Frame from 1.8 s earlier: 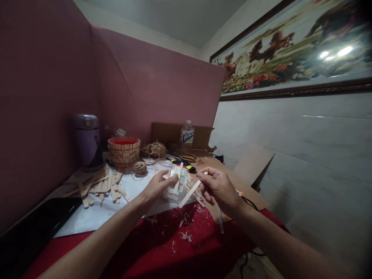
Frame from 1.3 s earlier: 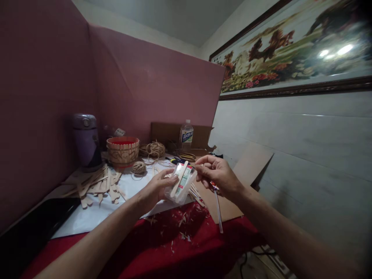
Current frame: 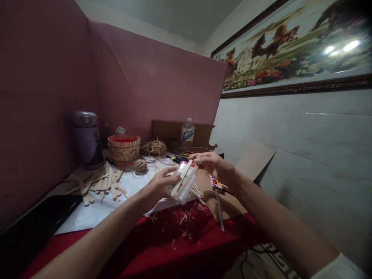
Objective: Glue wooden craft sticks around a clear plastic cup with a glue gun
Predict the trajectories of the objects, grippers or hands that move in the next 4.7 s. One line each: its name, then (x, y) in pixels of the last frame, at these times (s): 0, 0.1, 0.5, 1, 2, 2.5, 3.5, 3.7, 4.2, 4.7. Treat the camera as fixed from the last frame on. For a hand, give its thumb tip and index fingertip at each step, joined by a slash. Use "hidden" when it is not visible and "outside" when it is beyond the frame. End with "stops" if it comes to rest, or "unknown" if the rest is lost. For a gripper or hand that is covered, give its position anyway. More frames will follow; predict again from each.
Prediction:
clear plastic cup with craft stick attached: (183, 182) (182, 182) (184, 182) (184, 185) (182, 184) (177, 176) (177, 172) (177, 172) (171, 168) (173, 169)
wooden craft stick: (187, 182) (186, 182) (187, 181) (190, 183) (187, 183) (179, 171) (178, 168) (179, 167) (172, 163) (176, 165)
left hand: (181, 175)/(182, 169) (181, 175)/(182, 169) (182, 176)/(183, 169) (187, 183)/(184, 169) (187, 183)/(180, 164) (180, 171)/(180, 165) (181, 170)/(177, 160) (181, 170)/(179, 160) (176, 166)/(174, 159) (179, 169)/(175, 157)
right hand: (194, 162)/(194, 162) (193, 162)/(194, 162) (192, 162)/(195, 164) (193, 164)/(196, 167) (187, 167)/(190, 173) (189, 163)/(189, 158) (178, 186)/(189, 166) (179, 186)/(190, 165) (184, 185)/(192, 169) (186, 181)/(184, 180)

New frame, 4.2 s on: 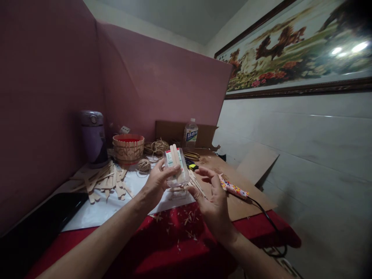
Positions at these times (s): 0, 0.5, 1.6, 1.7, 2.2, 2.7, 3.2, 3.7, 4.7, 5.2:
clear plastic cup with craft stick attached: (177, 168) (179, 169) (176, 170) (178, 171) (178, 171) (179, 171) (172, 166) (171, 162) (151, 160) (148, 167)
wooden craft stick: (177, 164) (182, 165) (179, 166) (180, 167) (181, 168) (182, 167) (173, 162) (173, 160) (156, 162) (153, 170)
left hand: (182, 166)/(179, 159) (185, 169)/(180, 157) (183, 168)/(177, 157) (183, 169)/(178, 159) (185, 170)/(179, 159) (185, 171)/(176, 156) (178, 165)/(173, 158) (176, 163)/(169, 150) (159, 168)/(152, 146) unknown
right hand: (190, 185)/(197, 170) (192, 181)/(190, 180) (190, 185)/(189, 191) (192, 189)/(190, 195) (195, 192)/(192, 199) (190, 183)/(188, 189) (197, 194)/(190, 197) (211, 170)/(207, 172) (178, 169)/(179, 176) (183, 172)/(184, 178)

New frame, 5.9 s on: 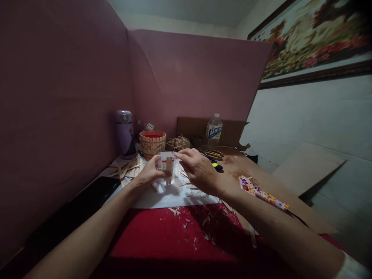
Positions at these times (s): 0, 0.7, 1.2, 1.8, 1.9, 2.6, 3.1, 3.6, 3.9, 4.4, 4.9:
clear plastic cup with craft stick attached: (166, 165) (166, 166) (166, 166) (166, 166) (166, 167) (168, 163) (175, 171) (176, 170) stops
wooden craft stick: (170, 170) (170, 171) (170, 171) (170, 171) (170, 171) (166, 158) (176, 168) (177, 166) (181, 166) stops
left hand: (172, 175)/(167, 159) (172, 175)/(167, 160) (172, 175)/(167, 160) (171, 175)/(167, 160) (172, 175)/(167, 159) (170, 160)/(173, 156) (180, 167)/(181, 165) (180, 167)/(181, 164) (182, 174)/(183, 161) stops
right hand: (181, 163)/(172, 157) (177, 166)/(168, 161) (176, 168)/(167, 160) (175, 169)/(167, 159) (176, 169)/(167, 159) (184, 166)/(181, 161) (181, 175)/(179, 168) (182, 175)/(178, 167) (184, 173)/(177, 168) stops

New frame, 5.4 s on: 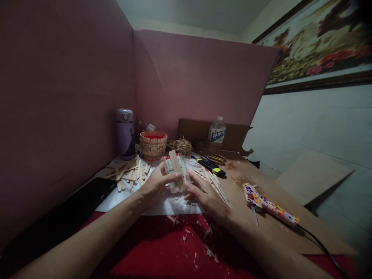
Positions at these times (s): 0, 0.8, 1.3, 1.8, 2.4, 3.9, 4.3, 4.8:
wooden craft stick: (178, 170) (183, 181) (179, 174) (176, 170) stops
left hand: (184, 174)/(180, 166) (183, 173)/(182, 167) (181, 167)/(180, 164) (176, 163)/(177, 163) (177, 163)/(176, 164) (180, 165)/(174, 161) (181, 166)/(174, 162) (176, 163)/(173, 159)
right hand: (184, 180)/(177, 173) (184, 178)/(179, 171) (189, 173)/(179, 168) (182, 181)/(181, 169) (188, 185)/(190, 180) (189, 183)/(189, 180) (188, 184)/(190, 181) (196, 177)/(197, 182)

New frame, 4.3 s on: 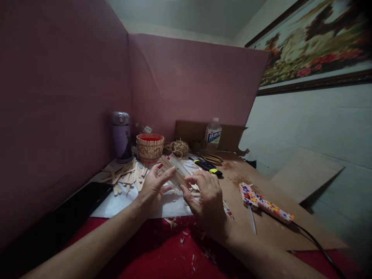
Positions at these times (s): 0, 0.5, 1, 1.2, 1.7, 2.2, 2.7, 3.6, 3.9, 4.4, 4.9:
clear plastic cup with craft stick attached: (175, 174) (174, 173) (182, 178) (182, 179) (177, 181) (179, 181) (175, 183) (172, 180) (171, 179) (173, 180) (174, 181)
wooden craft stick: (176, 172) (174, 170) (181, 178) (179, 177) (175, 181) (176, 180) (174, 179) stops
left hand: (177, 168)/(171, 164) (173, 165)/(170, 161) (178, 169)/(176, 165) (174, 169)/(171, 166) (174, 170)/(172, 176) (174, 170)/(176, 174) (171, 169)/(173, 172) (167, 167)/(165, 167) (166, 166)/(165, 165) (168, 165)/(167, 166) (171, 168)/(171, 171)
right hand: (185, 185)/(187, 183) (192, 178)/(193, 183) (177, 189)/(180, 168) (177, 188)/(181, 168) (175, 195)/(177, 171) (175, 195)/(177, 173) (178, 189)/(178, 170) (182, 190)/(178, 168) (184, 190)/(178, 168) (183, 190)/(178, 168) (177, 192)/(175, 170)

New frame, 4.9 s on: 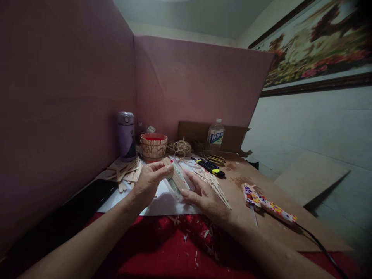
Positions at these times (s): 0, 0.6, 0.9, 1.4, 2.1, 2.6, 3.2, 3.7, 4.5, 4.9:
clear plastic cup with craft stick attached: (178, 179) (178, 183) (177, 183) (177, 182) (184, 174) (179, 172) (176, 169) (175, 169) (177, 170) (180, 175)
wooden craft stick: (177, 175) (176, 183) (175, 184) (175, 182) (181, 168) (179, 168) (176, 163) (176, 165) (179, 166) (183, 169)
floral patterned glue gun: (262, 202) (262, 202) (262, 202) (262, 202) (262, 202) (262, 202) (262, 202) (262, 202) (247, 193) (239, 187)
left hand: (175, 166)/(175, 169) (177, 181)/(176, 185) (177, 182)/(175, 187) (173, 168)/(166, 180) (169, 159)/(169, 160) (185, 172)/(184, 164) (178, 166)/(179, 167) (176, 167)/(178, 165) (180, 170)/(182, 169) (181, 170)/(184, 172)
right hand: (181, 190)/(178, 169) (181, 198)/(179, 170) (181, 199)/(178, 170) (182, 198)/(180, 169) (186, 184)/(191, 161) (188, 184)/(190, 164) (214, 156)/(214, 169) (241, 167)/(237, 170) unknown

